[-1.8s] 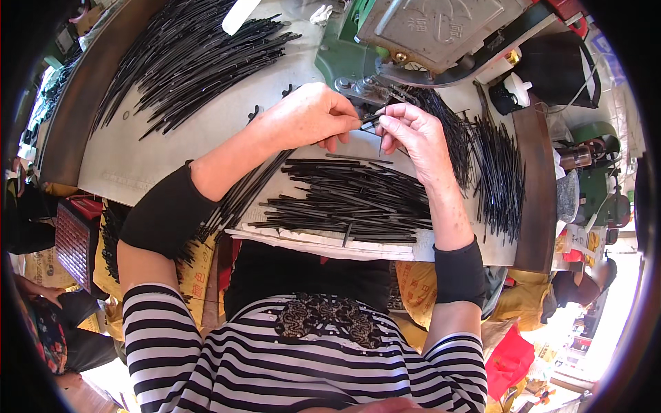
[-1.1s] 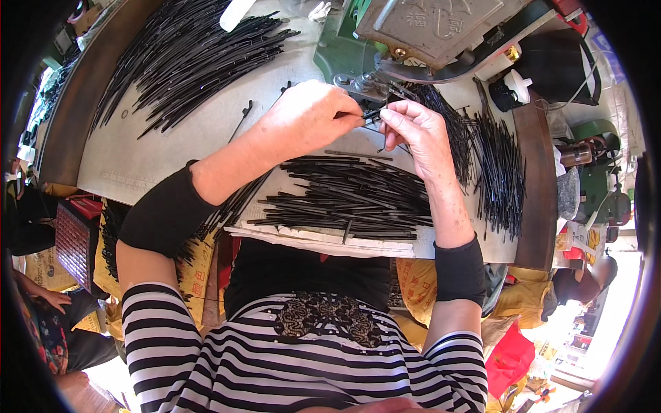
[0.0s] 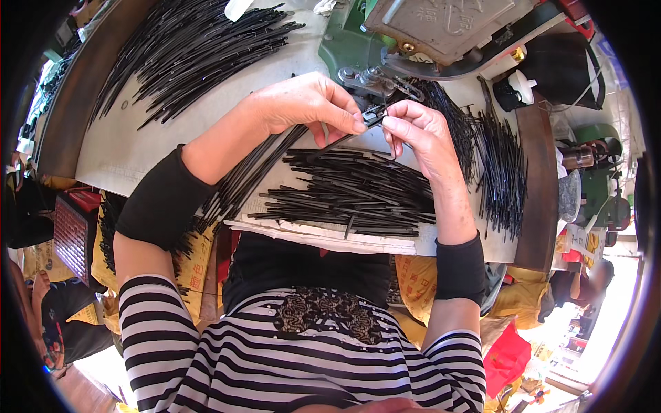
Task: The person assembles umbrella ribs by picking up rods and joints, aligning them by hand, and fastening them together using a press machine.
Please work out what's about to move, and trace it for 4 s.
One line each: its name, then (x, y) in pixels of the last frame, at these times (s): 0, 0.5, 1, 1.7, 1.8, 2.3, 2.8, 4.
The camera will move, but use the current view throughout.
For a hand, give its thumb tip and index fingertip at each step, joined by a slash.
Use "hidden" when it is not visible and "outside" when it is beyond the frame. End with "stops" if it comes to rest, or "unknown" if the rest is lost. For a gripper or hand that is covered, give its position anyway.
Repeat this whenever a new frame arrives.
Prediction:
short black channel rod: (351, 130) (341, 127) (338, 105) (340, 104) (341, 110) (333, 121) (343, 119) (350, 114)
thin black hinged rib link: (393, 142) (395, 141) (377, 123) (370, 127) (365, 125) (367, 115) (388, 124) (389, 125)
left hand: (362, 129)/(356, 130) (362, 120)/(354, 123) (355, 82)/(351, 91) (361, 91)/(362, 94) (365, 99)/(365, 101) (362, 114)/(365, 105) (371, 115)/(371, 106) (363, 100)/(363, 105)
right hand: (388, 120)/(383, 120) (387, 118)/(385, 122) (408, 126)/(408, 126) (386, 140)/(389, 134) (372, 145)/(374, 138) (347, 139)/(349, 132) (396, 114)/(397, 108) (396, 106)/(387, 104)

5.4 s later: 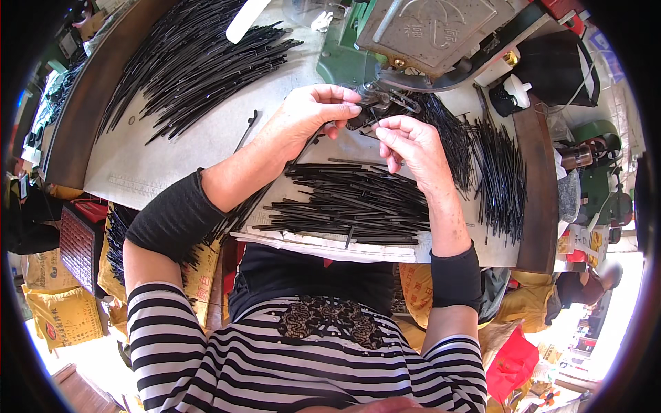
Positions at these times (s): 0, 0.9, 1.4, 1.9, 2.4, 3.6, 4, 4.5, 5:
short black channel rod: (336, 118) (335, 113) (349, 99) (351, 99) (353, 95) (357, 93) (378, 101) (404, 119) (417, 131)
thin black hinged rib link: (370, 126) (373, 110) (370, 105) (371, 105) (368, 102) (364, 103) (398, 106) (399, 114) (403, 106)
left hand: (358, 111)/(358, 103) (357, 106)/(361, 110) (358, 95)/(356, 101) (362, 97)/(359, 101) (361, 89)/(363, 97) (360, 89)/(361, 100) (371, 100)/(370, 112) (380, 123)/(371, 117) (234, 81)/(230, 73)
right hand: (380, 131)/(376, 131) (384, 121)/(376, 121) (387, 113)/(380, 114) (385, 112)/(378, 113) (384, 103)/(377, 105) (382, 104)/(374, 106) (418, 99)/(409, 93) (432, 95)/(422, 93) (427, 94)/(416, 91)

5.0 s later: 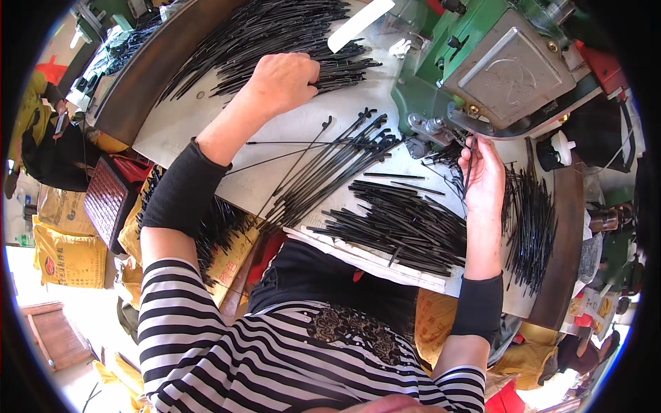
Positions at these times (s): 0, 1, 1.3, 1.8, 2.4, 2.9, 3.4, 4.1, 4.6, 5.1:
short black channel rod: (469, 170) (435, 193) (431, 193) (435, 191) (436, 190) (434, 187) (451, 185) (464, 161) (472, 144) (466, 139)
thin black hinged rib link: (462, 145) (432, 142) (428, 147) (434, 145) (435, 143) (435, 142) (435, 150) (446, 139) (453, 132) (449, 129)
long black channel rod: (310, 85) (354, 147) (367, 150) (370, 149) (373, 148) (375, 145) (398, 155) (428, 124) (436, 117) (438, 117)
left hand: (312, 86)/(309, 76) (418, 128)/(416, 119) (429, 130)/(427, 123) (437, 126)/(434, 118) (440, 126)/(436, 116) (440, 127)/(423, 134) (438, 145)/(418, 152) (412, 119)/(397, 126) (424, 110)/(413, 119) (424, 108)/(413, 119)
right hand: (485, 138)/(475, 133) (428, 158)/(417, 153) (421, 163)/(413, 155) (428, 158)/(419, 151) (429, 157)/(422, 150) (428, 156)/(417, 150) (439, 155)/(431, 153) (456, 133)/(439, 132) (474, 139)/(462, 132) (474, 136)/(461, 130)

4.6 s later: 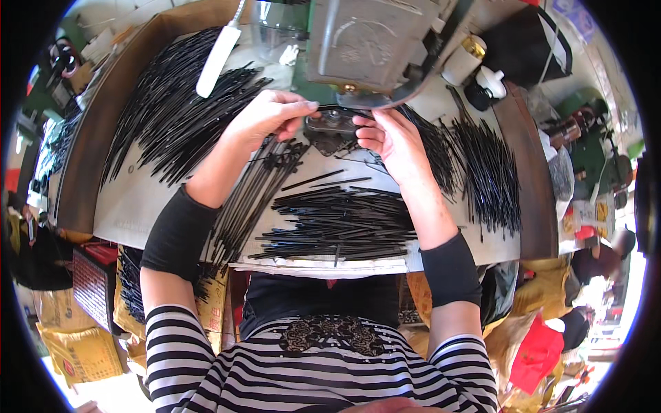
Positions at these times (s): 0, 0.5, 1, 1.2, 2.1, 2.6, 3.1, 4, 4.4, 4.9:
short black channel rod: (380, 117) (373, 114) (380, 112) (384, 119) (367, 199) (368, 197) (371, 197) (378, 198) (370, 204) (369, 201)
thin black hinged rib link: (356, 114) (352, 112) (361, 108) (364, 121) (360, 185) (354, 187) (359, 184) (366, 187) (357, 201) (354, 197)
long black channel rod: (333, 106) (335, 105) (341, 104) (350, 119) (356, 172) (349, 172) (353, 170) (358, 171) (344, 178) (342, 177)
thin black rod with plastic joint: hidden hidden hidden hidden (280, 170) (292, 179) (296, 179) (296, 178) (312, 189) (306, 183)
left hand: (316, 105)/(313, 118) (315, 104)/(312, 118) (320, 103)/(313, 114) (325, 117)/(318, 127) (309, 130)/(303, 130) (326, 117)/(328, 114) (333, 110)/(336, 104) (333, 110)/(330, 123) (338, 116)/(334, 133) (337, 112)/(331, 133)
right hand: (379, 111)/(367, 109) (379, 107)/(365, 108) (384, 106)/(371, 105) (381, 109)/(378, 103) (344, 159)/(337, 152) (340, 158)/(332, 145) (345, 147)/(336, 138) (347, 134)/(344, 138) (342, 130)/(338, 133) (341, 127)/(336, 128)

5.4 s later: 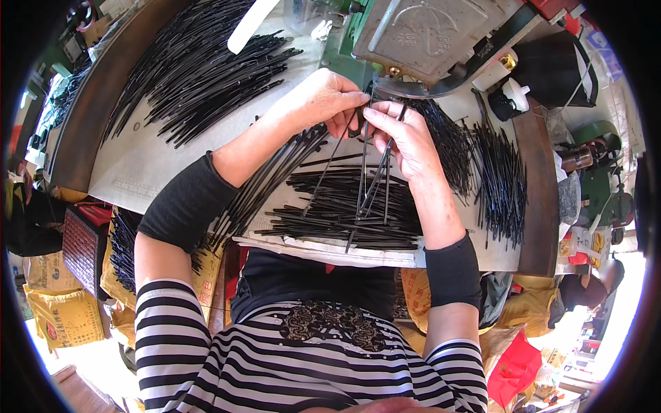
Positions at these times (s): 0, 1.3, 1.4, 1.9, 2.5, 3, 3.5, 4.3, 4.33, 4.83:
long black channel rod: (364, 163) (470, 153) (497, 137) hidden hidden hidden hidden hidden hidden hidden
short black channel rod: (333, 159) (333, 159) (333, 161) (359, 144) (346, 131) (336, 125) (337, 118) (339, 117) (339, 117) (338, 108)
thin black hinged rib link: hidden hidden hidden (400, 127) (385, 134) (378, 126) (371, 117) (375, 108) (375, 108) (366, 107)
left hand: (372, 96)/(361, 118) (363, 143)/(353, 141) (353, 151)/(348, 144) (348, 144)/(344, 140) (353, 138)/(350, 133) (358, 118)/(353, 119) (360, 107)/(356, 109) (361, 103)/(358, 107) (361, 103)/(358, 108) (360, 96)/(360, 104)
right hand: (371, 111)/(365, 113) (464, 138)/(454, 140) (493, 144)/(494, 141) (410, 132)/(408, 124) (400, 135)/(401, 129) (394, 126)/(396, 118) (380, 129)/(375, 124) (386, 121)/(373, 120) (386, 121)/(373, 119) (383, 109)/(371, 110)

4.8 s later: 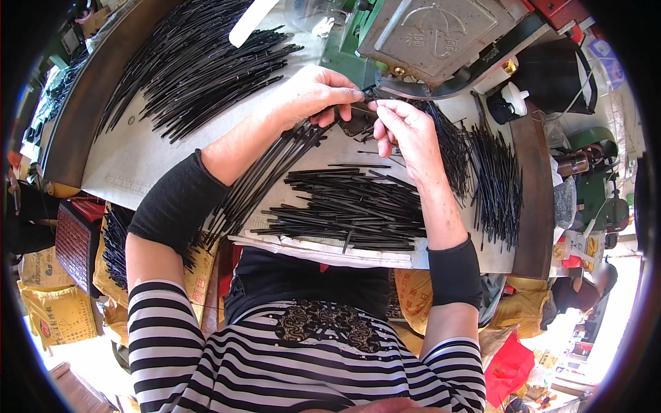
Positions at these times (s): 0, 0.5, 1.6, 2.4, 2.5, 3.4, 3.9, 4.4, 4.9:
short black channel rod: (339, 106) (340, 103) (342, 107) (379, 107) (393, 110) (405, 135) (383, 186) (382, 171) (388, 170)
thin black hinged rib link: (367, 106) (366, 106) (366, 109) (378, 116) (373, 114) (397, 112) (364, 116) (370, 114) (371, 113)
long black channel rod: hidden hidden hidden hidden hidden (272, 66) (286, 130) (302, 136) (304, 135)
left hand: (362, 95)/(360, 103) (362, 94)/(360, 103) (364, 95)/(361, 105) (372, 104)/(366, 114) (363, 98)/(351, 104) (271, 84)/(270, 83) (345, 108)/(345, 95) (367, 102)/(367, 90) (369, 101)/(368, 88)
right hand: (384, 109)/(371, 109) (384, 110)/(372, 109) (385, 112)/(373, 110) (410, 106)/(400, 100) (414, 107)/(404, 101) (429, 102)/(416, 100) (363, 130)/(347, 129) (368, 123)/(352, 121) (371, 120)/(357, 119)

